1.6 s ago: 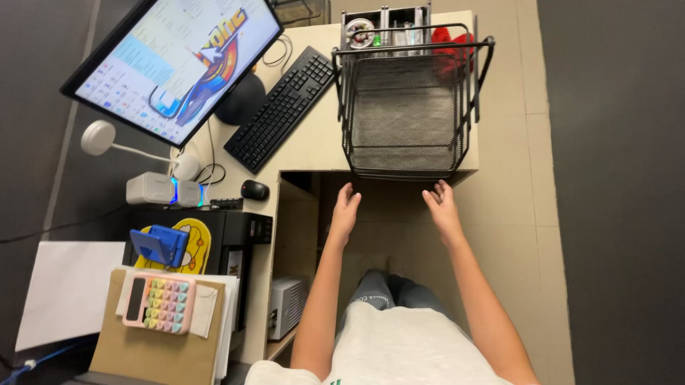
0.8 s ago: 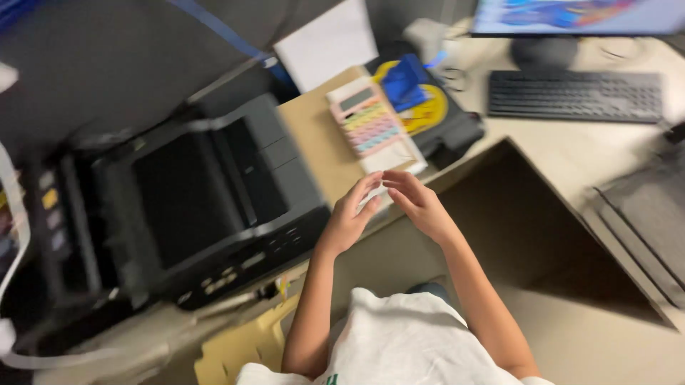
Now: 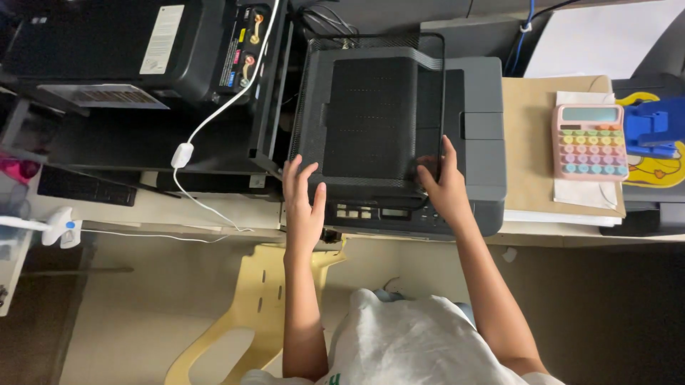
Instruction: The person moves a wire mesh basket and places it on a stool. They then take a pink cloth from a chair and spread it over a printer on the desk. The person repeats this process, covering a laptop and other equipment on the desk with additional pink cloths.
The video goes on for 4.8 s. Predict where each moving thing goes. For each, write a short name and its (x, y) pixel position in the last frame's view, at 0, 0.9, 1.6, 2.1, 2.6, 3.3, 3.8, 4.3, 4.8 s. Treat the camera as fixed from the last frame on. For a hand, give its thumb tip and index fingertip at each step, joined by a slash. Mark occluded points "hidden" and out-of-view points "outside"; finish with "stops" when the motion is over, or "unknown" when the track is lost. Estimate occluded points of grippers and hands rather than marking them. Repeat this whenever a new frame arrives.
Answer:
black wire mesh tray: (369, 120) (553, 163) outside outside outside outside outside outside outside
left hand: (322, 184)/(315, 166) (429, 167)/(429, 139) outside outside outside outside outside outside outside
right hand: (422, 169)/(447, 135) (589, 239)/(598, 216) outside outside outside outside outside outside outside

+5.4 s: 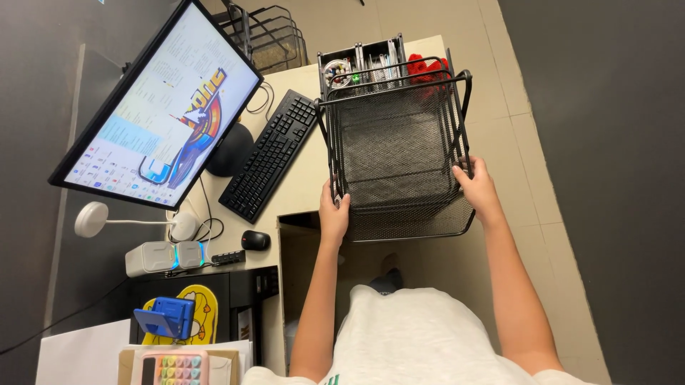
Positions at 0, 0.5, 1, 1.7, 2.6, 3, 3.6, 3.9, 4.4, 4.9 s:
black wire mesh tray: (398, 160) (398, 157) (396, 153) (395, 148) (397, 135) (396, 132) (398, 128) (397, 126) (398, 126) (393, 119)
left hand: (348, 195)/(334, 177) (343, 183)/(323, 160) (341, 164)/(329, 162) (344, 160)/(331, 161) (343, 157)/(331, 155) (344, 152)/(334, 162) (346, 149)/(335, 164) (344, 151)/(334, 161) (346, 149)/(334, 165) (342, 158)/(320, 150)
right hand: (455, 167)/(463, 160) (455, 157)/(471, 134) (454, 143)/(469, 137) (451, 141)/(467, 139) (457, 132)/(472, 127) (457, 126)/(474, 129) (454, 126)/(474, 132) (455, 127)/(472, 132) (455, 124)/(471, 137) (463, 141)/(471, 130)

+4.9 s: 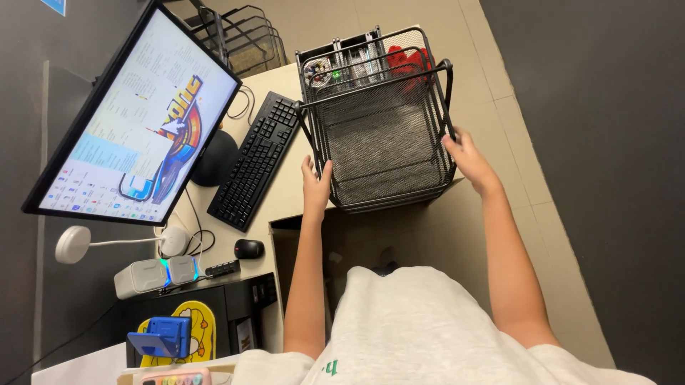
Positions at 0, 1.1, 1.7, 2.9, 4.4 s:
black wire mesh tray: (377, 120) (390, 132) (413, 176) (430, 310) outside
black tiered wire mesh basket rack: (380, 136) (391, 144) (414, 185) (436, 311) outside
left hand: (330, 161)/(307, 155) (328, 152)/(306, 141) (333, 197)/(329, 193) outside outside
right hand: (446, 137)/(452, 127) (457, 102)/(460, 88) (474, 137)/(467, 133) (445, 221)/(430, 215) outside

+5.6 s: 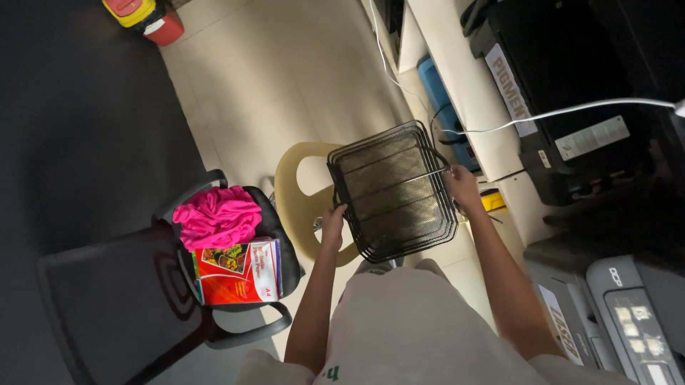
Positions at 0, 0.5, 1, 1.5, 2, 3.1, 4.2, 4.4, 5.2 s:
black wire mesh tray: (392, 190) (392, 189) (390, 193) (386, 191) (340, 230) stops
black tiered wire mesh basket rack: (393, 196) (393, 193) (391, 197) (388, 195) (341, 233) stops
pink cloth: (217, 220) (217, 220) (217, 220) (217, 220) (217, 220) (217, 220) (172, 197) (148, 207) (95, 266)
left hand: (344, 204)/(342, 207) (343, 204)/(346, 207) (357, 202)/(335, 192) (362, 203)/(342, 189) (372, 210)/(363, 194) (194, 282)/(193, 269) (199, 236)/(180, 220) (163, 239)/(148, 228) (58, 270)/(60, 260)
right hand: (444, 172)/(451, 167) (435, 168)/(443, 161) (424, 181)/(441, 160) (422, 191)/(434, 169) (403, 206)/(406, 185) (196, 288)/(189, 269) (179, 231)/(179, 232) (137, 250)/(132, 248) (147, 250)/(121, 217)

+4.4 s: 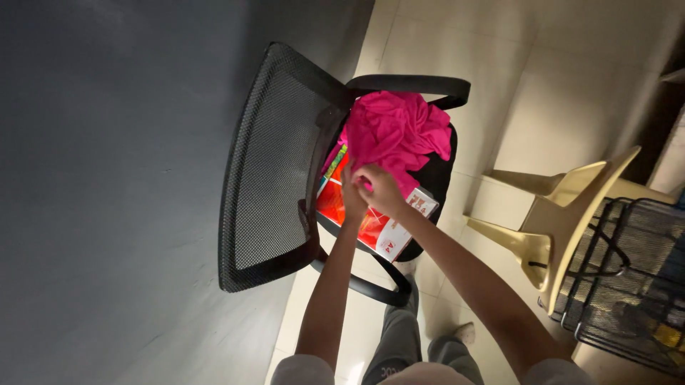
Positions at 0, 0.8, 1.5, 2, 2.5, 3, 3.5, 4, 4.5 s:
pink cloth: (387, 141) (353, 200) (390, 219) (605, 346) outside outside outside outside outside
left hand: (362, 176)/(353, 157) (320, 184)/(324, 173) (339, 175)/(337, 156) (539, 297)/(573, 260) outside outside outside outside outside
right hand: (356, 183)/(354, 180) (371, 189)/(377, 145) (412, 209)/(416, 168) (602, 306)/(602, 290) outside outside outside outside outside

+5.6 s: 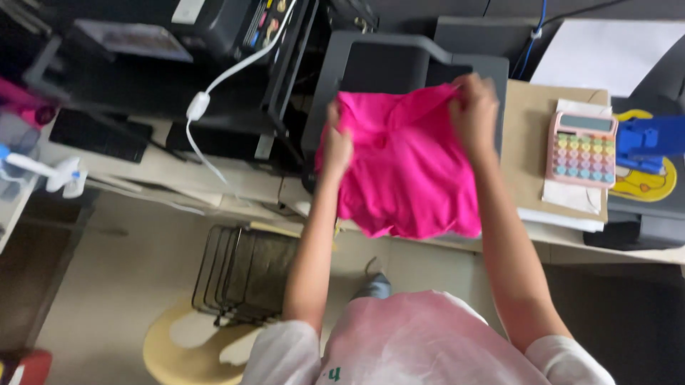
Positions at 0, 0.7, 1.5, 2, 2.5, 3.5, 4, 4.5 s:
pink cloth: (405, 163) (390, 122) (411, 162) (422, 207) (376, 162) (370, 147) (363, 161) (361, 154)
left hand: (348, 117)/(339, 96) (386, 62)/(367, 36) (459, 154)/(455, 139) (428, 190)/(430, 192) (329, 130)/(313, 117) (356, 125)/(345, 98) (322, 136)/(324, 135) (327, 132)/(320, 124)
right hand: (456, 100)/(458, 85) (408, 68)/(428, 36) (486, 140)/(476, 122) (447, 200)/(452, 194) (425, 138)/(425, 115) (373, 98)/(363, 81) (332, 136)/(319, 130) (327, 118)/(319, 100)

